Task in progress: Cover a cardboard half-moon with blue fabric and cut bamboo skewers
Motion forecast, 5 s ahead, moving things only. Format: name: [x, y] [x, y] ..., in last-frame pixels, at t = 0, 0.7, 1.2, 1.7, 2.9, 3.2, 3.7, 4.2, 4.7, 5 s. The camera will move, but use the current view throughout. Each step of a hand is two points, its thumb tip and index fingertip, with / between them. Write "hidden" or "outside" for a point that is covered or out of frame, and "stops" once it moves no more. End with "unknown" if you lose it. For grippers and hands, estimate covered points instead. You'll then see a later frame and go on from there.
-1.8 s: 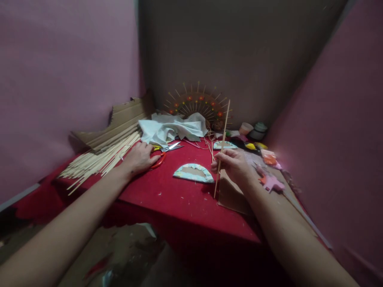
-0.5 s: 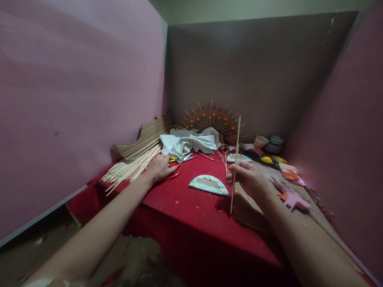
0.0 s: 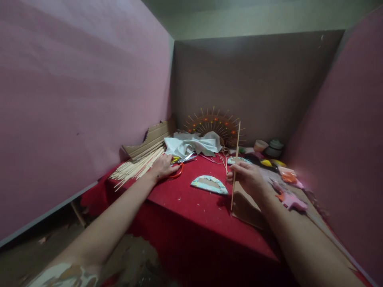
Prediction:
scissors with red and yellow handles: [181, 162] [176, 149] [198, 161] [198, 158] [203, 160] [203, 161] [203, 161] [201, 162] [199, 160] [197, 158]
bamboo skewer: [235, 167] [235, 168] [231, 168] [228, 167] [225, 170] [224, 170] [225, 170] [226, 171] [222, 163] [223, 167]
short bamboo skewer piece: hidden hidden hidden hidden hidden hidden hidden hidden [231, 182] [241, 181]
left hand: [179, 166]/[174, 162] [179, 158]/[172, 145] [197, 167]/[206, 156] [196, 163]/[206, 154] [203, 167]/[212, 158] [202, 168]/[211, 158] [203, 165]/[211, 166] [197, 168]/[197, 170] [197, 166]/[195, 167] [196, 166]/[194, 166]
right hand: [231, 166]/[232, 169] [230, 169]/[231, 172] [228, 171]/[230, 176] [226, 172]/[228, 178] [224, 177]/[226, 182] [224, 177]/[226, 182] [225, 176]/[226, 181] [224, 174]/[225, 179] [224, 165]/[224, 171] [230, 162]/[233, 168]

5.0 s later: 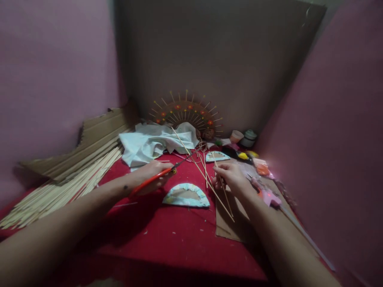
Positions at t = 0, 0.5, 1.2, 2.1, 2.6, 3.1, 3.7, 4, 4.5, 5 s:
scissors with red and yellow handles: [168, 171] [171, 174] [172, 180] [172, 182] [171, 181] [167, 163] [162, 166] stops
bamboo skewer: [203, 174] [201, 171] [205, 177] [206, 184] [206, 182] [213, 180] [207, 187] [208, 188] [222, 196] [218, 196]
left hand: [169, 179]/[164, 181] [169, 179]/[167, 182] [166, 186]/[173, 179] [167, 187]/[172, 187] [166, 187]/[171, 187] [166, 166]/[166, 160] [192, 166]/[187, 163] [191, 166]/[184, 166] [174, 183]/[169, 195] [130, 201]/[138, 207]
right hand: [211, 167]/[215, 174] [204, 174]/[203, 174] [201, 180]/[200, 189] [204, 184]/[199, 189] [204, 181]/[201, 187] [209, 174]/[206, 178] [202, 183]/[200, 188] [204, 181]/[201, 188] [215, 170]/[210, 171] [209, 171]/[211, 175]

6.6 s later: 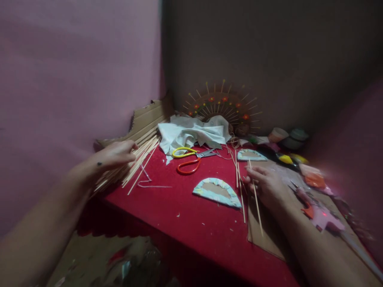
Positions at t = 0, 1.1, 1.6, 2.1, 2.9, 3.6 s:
bamboo skewer: [256, 198] hidden [253, 178] [253, 178] [248, 179] [246, 186]
bamboo skewer: [127, 158] [286, 122] [221, 155] [195, 136] [259, 141] [273, 138]
left hand: [134, 156]/[138, 153] [246, 189]/[245, 199] [220, 166]/[232, 148] [202, 131]/[202, 146] [254, 174]/[249, 182] [257, 177]/[256, 183]
right hand: [244, 169]/[247, 172] [249, 183]/[250, 178] [250, 176]/[248, 172] [251, 175]/[249, 176] [242, 184]/[237, 183] [243, 189]/[235, 186]

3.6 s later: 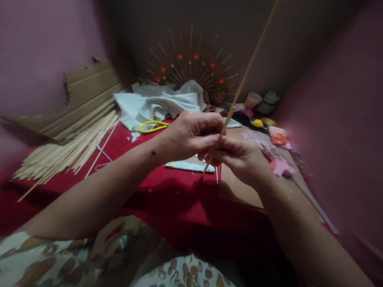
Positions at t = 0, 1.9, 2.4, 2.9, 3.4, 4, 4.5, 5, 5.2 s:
scissors with red and yellow handles: [157, 127] [162, 126] [149, 129] [166, 141] [174, 146] [174, 144] [171, 150] [163, 134] [168, 120]
bamboo skewer: [214, 151] [217, 176] [220, 178] [225, 186] [225, 190] [224, 190] [224, 190] [225, 175] [225, 151]
bamboo skewer: [238, 92] [213, 147] [216, 152] [218, 160] [216, 163] [215, 163] [215, 164] [207, 143] [207, 128]
left hand: [222, 139]/[220, 145] [160, 133]/[163, 126] [153, 135]/[156, 133] [161, 141]/[174, 134] [168, 150]/[183, 132] [165, 148]/[183, 132] [167, 154]/[188, 148] [162, 142]/[163, 145] [163, 134]/[163, 136]
right hand: [211, 154]/[202, 154] [209, 163]/[213, 168] [215, 167]/[212, 169] [224, 178]/[220, 184] [223, 185]/[219, 191] [222, 186]/[218, 192] [222, 187]/[217, 193] [218, 158]/[213, 164] [214, 136]/[217, 144]

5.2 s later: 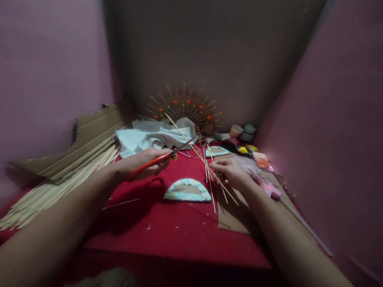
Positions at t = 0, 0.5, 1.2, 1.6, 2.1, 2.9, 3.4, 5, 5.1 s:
scissors with red and yellow handles: [169, 155] [174, 170] [175, 177] [174, 177] [174, 176] [171, 180] stops
bamboo skewer: [219, 179] [223, 189] [232, 212] [232, 212] [232, 212] hidden hidden hidden hidden
bamboo skewer: [202, 159] [202, 164] [207, 173] [204, 174] [204, 175] [208, 181] [208, 180] [208, 184] [208, 183]
left hand: [165, 168]/[164, 170] [172, 181]/[178, 175] [172, 184]/[185, 173] [172, 184]/[178, 180] [170, 184]/[179, 179] [171, 184]/[180, 179] [171, 185]/[174, 184] [168, 187]/[172, 189] [169, 186]/[172, 188]
right hand: [209, 166]/[212, 173] [201, 169]/[199, 173] [201, 173]/[199, 180] [198, 170]/[203, 182] [201, 172]/[197, 177] [200, 172]/[199, 180] [196, 170]/[198, 178] stops

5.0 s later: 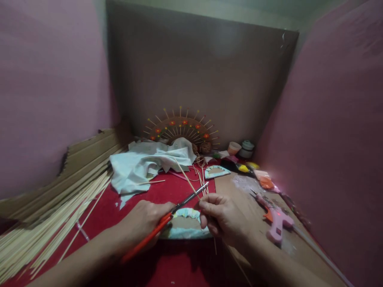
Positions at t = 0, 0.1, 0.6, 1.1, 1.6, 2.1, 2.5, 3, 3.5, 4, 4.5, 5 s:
scissors with red and yellow handles: [169, 214] [169, 214] [170, 217] [155, 196] [153, 199] stops
bamboo skewer: [211, 218] [211, 218] [213, 218] [220, 218] [214, 238] [213, 243] [210, 243] [231, 235] [220, 224] [217, 241] stops
left hand: [164, 221]/[169, 223] [166, 220]/[170, 223] [170, 221]/[171, 224] [157, 200]/[152, 198] [184, 207]/[190, 197] [184, 209]/[185, 205] [185, 209]/[183, 211] [173, 211]/[176, 213] [140, 239]/[143, 243] [203, 203]/[198, 208] [204, 204]/[201, 207] [199, 214]/[193, 208]
right hand: [196, 200]/[200, 209] [197, 202]/[200, 209] [202, 206]/[200, 214] [207, 196]/[207, 200] [195, 218]/[188, 221] [195, 225]/[184, 223] [195, 221]/[188, 219] [216, 185]/[213, 187] [213, 183]/[212, 184] [198, 209]/[201, 206] [200, 211]/[205, 212] [195, 226]/[203, 225]

